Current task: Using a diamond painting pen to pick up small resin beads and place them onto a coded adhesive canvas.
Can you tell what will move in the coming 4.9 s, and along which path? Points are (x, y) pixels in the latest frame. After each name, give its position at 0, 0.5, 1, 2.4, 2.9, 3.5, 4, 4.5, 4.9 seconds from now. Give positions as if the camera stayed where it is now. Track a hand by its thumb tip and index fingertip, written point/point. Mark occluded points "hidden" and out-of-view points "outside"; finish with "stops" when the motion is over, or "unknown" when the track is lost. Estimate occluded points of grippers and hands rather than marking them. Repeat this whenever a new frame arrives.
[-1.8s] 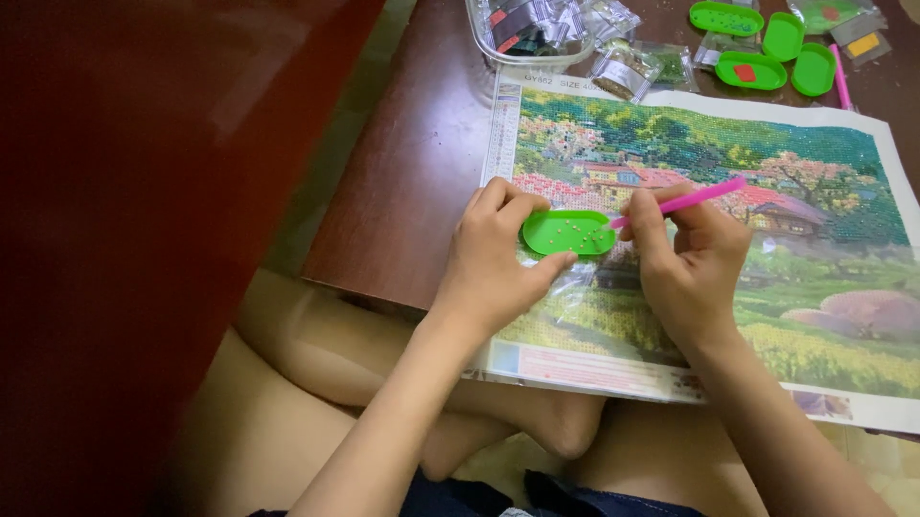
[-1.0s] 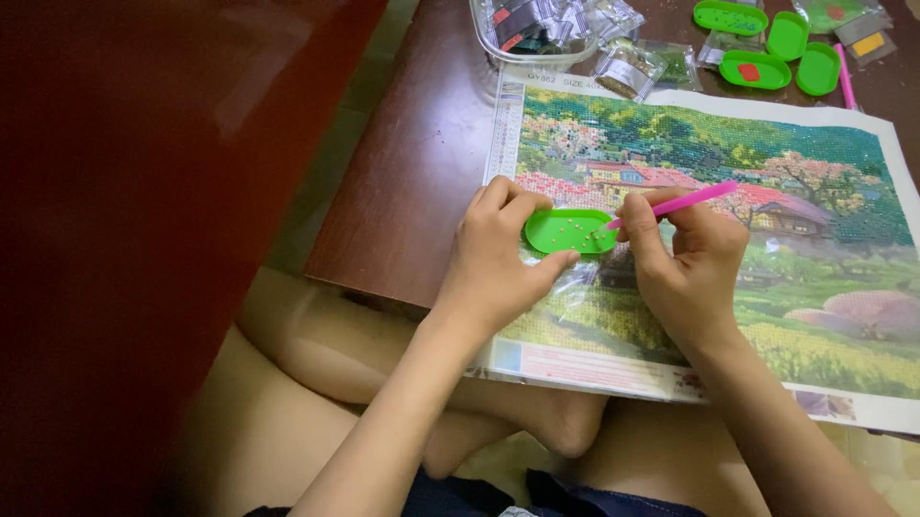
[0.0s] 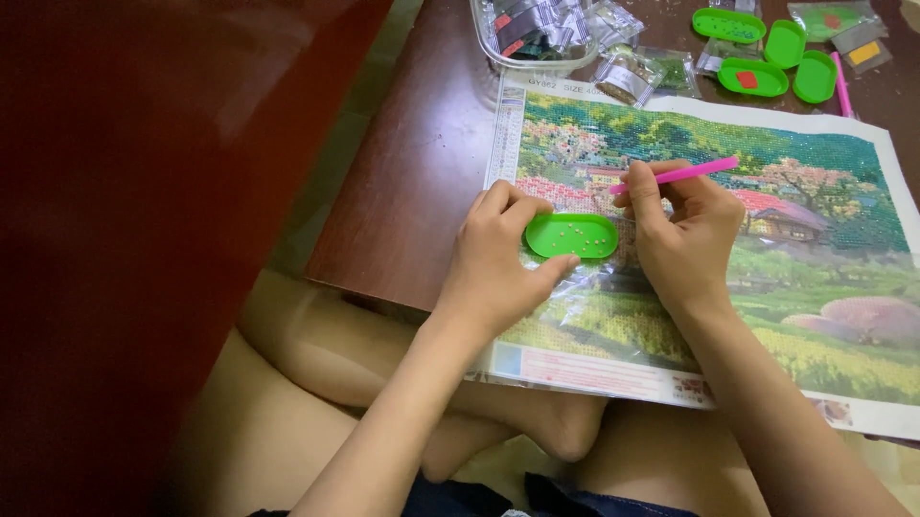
pink diamond painting pen: (671, 175) (667, 176) (704, 197) (680, 179) (667, 177) (684, 206) (652, 230) (666, 220) (682, 182)
right hand: (636, 161)/(622, 176) (632, 163)/(619, 178) (666, 177)/(646, 196) (642, 164)/(628, 182) (633, 161)/(620, 179) (650, 186)/(630, 208) (614, 220)/(604, 240) (625, 205)/(613, 224) (647, 164)/(630, 184)

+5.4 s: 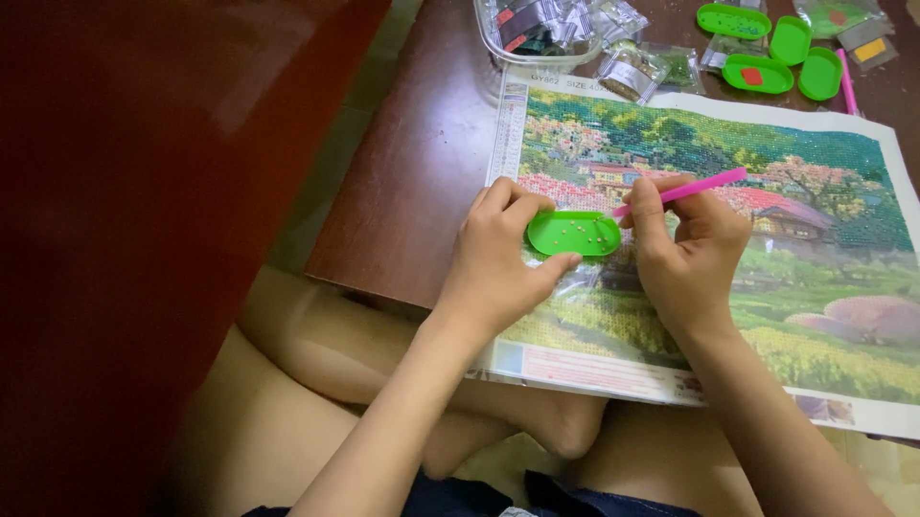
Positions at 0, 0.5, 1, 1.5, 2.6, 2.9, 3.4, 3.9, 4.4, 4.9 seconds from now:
pink diamond painting pen: (677, 194) (700, 182) (682, 176) (696, 179) (672, 214) (695, 179) (679, 174) (683, 176) (663, 208) (629, 219)
right hand: (639, 180)/(628, 194) (662, 165)/(644, 183) (643, 161)/(631, 176) (659, 162)/(643, 178) (637, 199)/(625, 213) (656, 165)/(640, 182) (642, 161)/(630, 177) (646, 161)/(632, 177) (628, 196)/(614, 213) (590, 209)/(585, 232)

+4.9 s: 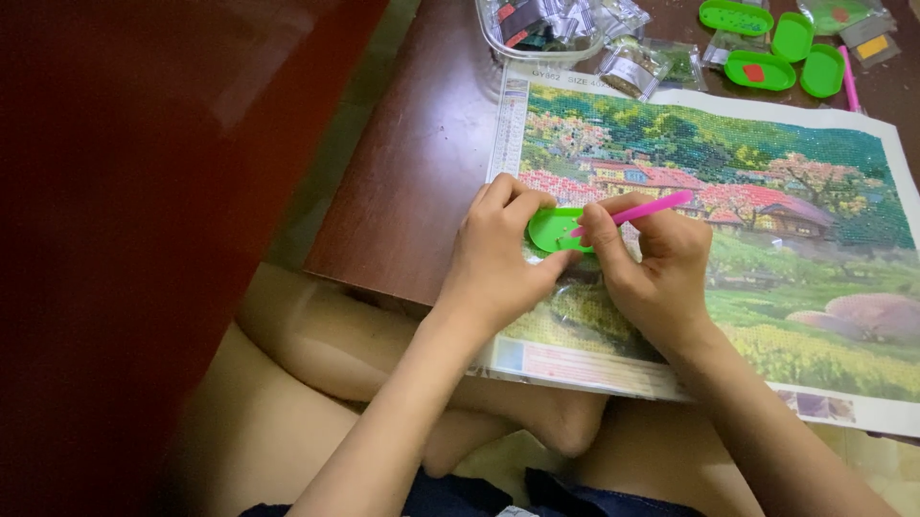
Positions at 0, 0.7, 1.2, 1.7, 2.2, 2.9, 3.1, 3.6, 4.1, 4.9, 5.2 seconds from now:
pink diamond painting pen: (630, 215) (693, 176) (682, 176) (681, 178) (705, 213) (685, 212) (690, 211) (667, 217) (697, 205) (712, 205) (731, 199)
green oval tray with pale beads: (572, 231) (574, 230) (574, 230) (574, 231) (575, 230) (608, 217) (613, 215) (583, 232) stops
left hand: (567, 248)/(551, 210) (578, 256)/(554, 205) (579, 255)/(555, 205) (579, 255)/(554, 205) (580, 255)/(556, 205) (573, 266)/(542, 186) (571, 266)/(541, 188) (578, 261)/(562, 197) (577, 257)/(563, 209) stops
right hand: (591, 205)/(586, 229) (655, 159)/(642, 175) (646, 160)/(630, 182) (643, 160)/(630, 179) (668, 194)/(648, 212) (621, 250)/(636, 197) (628, 250)/(643, 199) (612, 247)/(619, 198) (666, 194)/(647, 208) (675, 191)/(656, 206) (697, 183)/(676, 200)

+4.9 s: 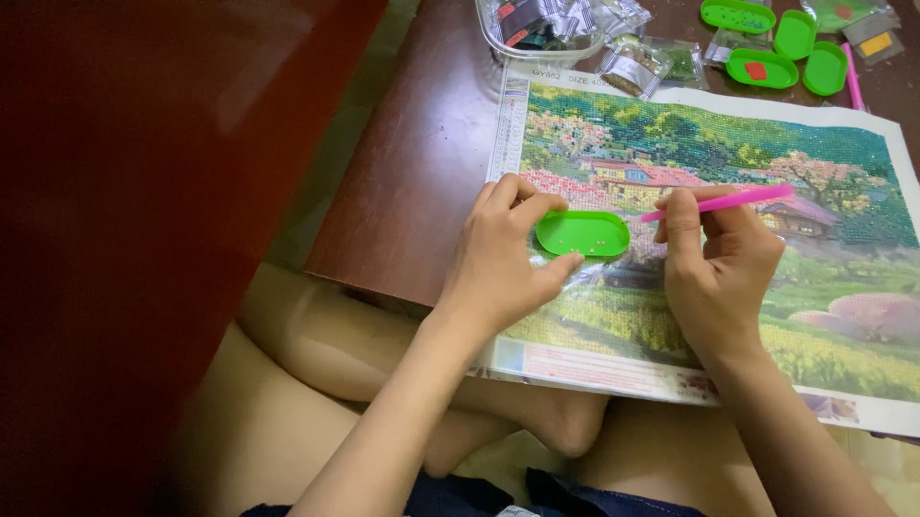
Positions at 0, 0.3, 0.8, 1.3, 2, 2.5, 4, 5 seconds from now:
pink diamond painting pen: (714, 204) (733, 198) (702, 180) (695, 181) (698, 229) (691, 234) (677, 231) (753, 188)
right hand: (677, 191)/(658, 205) (699, 182)/(678, 200) (662, 167)/(649, 180) (658, 168)/(646, 182) (665, 212)/(647, 226) (656, 218)/(640, 234) (645, 214)/(634, 229) (720, 169)/(695, 190)

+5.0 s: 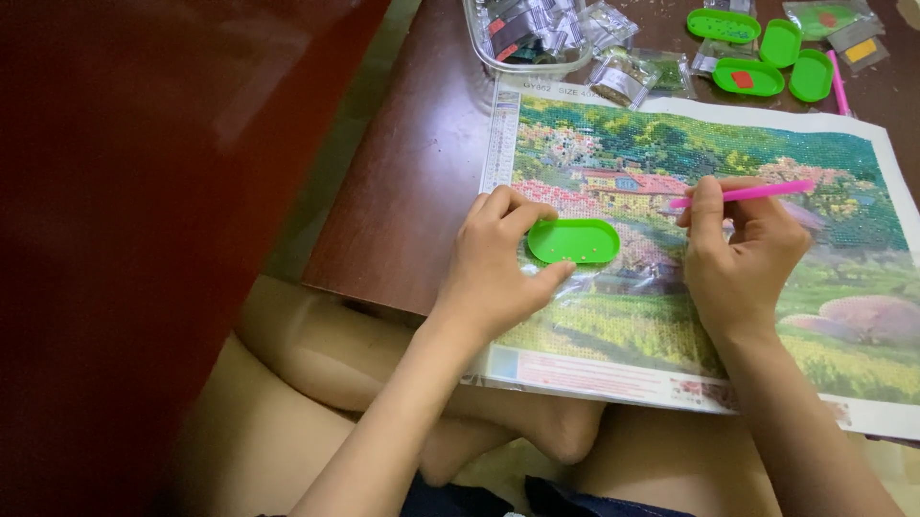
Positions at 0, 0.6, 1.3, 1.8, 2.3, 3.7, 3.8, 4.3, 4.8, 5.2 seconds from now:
pink diamond painting pen: (739, 194) (727, 195) (694, 222) (689, 232) (673, 231) (639, 181) (639, 181) (636, 229) (630, 230) (673, 195)
right hand: (706, 176)/(683, 196) (692, 179)/(675, 194) (660, 202)/(641, 223) (657, 216)/(637, 234) (641, 215)/(625, 233) (606, 168)/(593, 181) (605, 166)/(591, 180) (601, 218)/(589, 232) (596, 218)/(586, 234) (637, 180)/(625, 191)

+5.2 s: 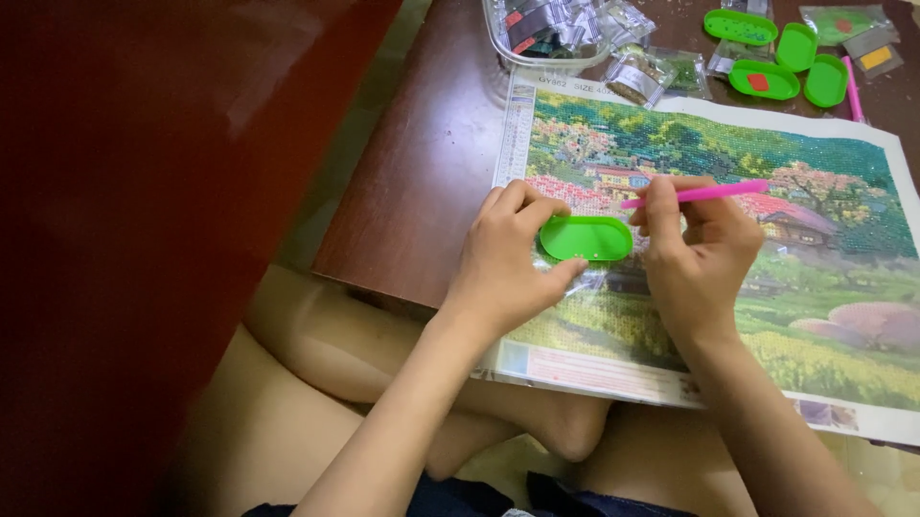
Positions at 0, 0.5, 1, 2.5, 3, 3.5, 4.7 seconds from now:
pink diamond painting pen: (691, 195) (666, 183) (660, 184) (657, 234) (693, 208) (676, 187) (675, 187)
right hand: (656, 179)/(642, 190) (631, 167)/(617, 179) (628, 167)/(613, 181) (622, 219)/(608, 237) (660, 190)/(642, 204) (641, 170)/(629, 186) (639, 174)/(627, 187)

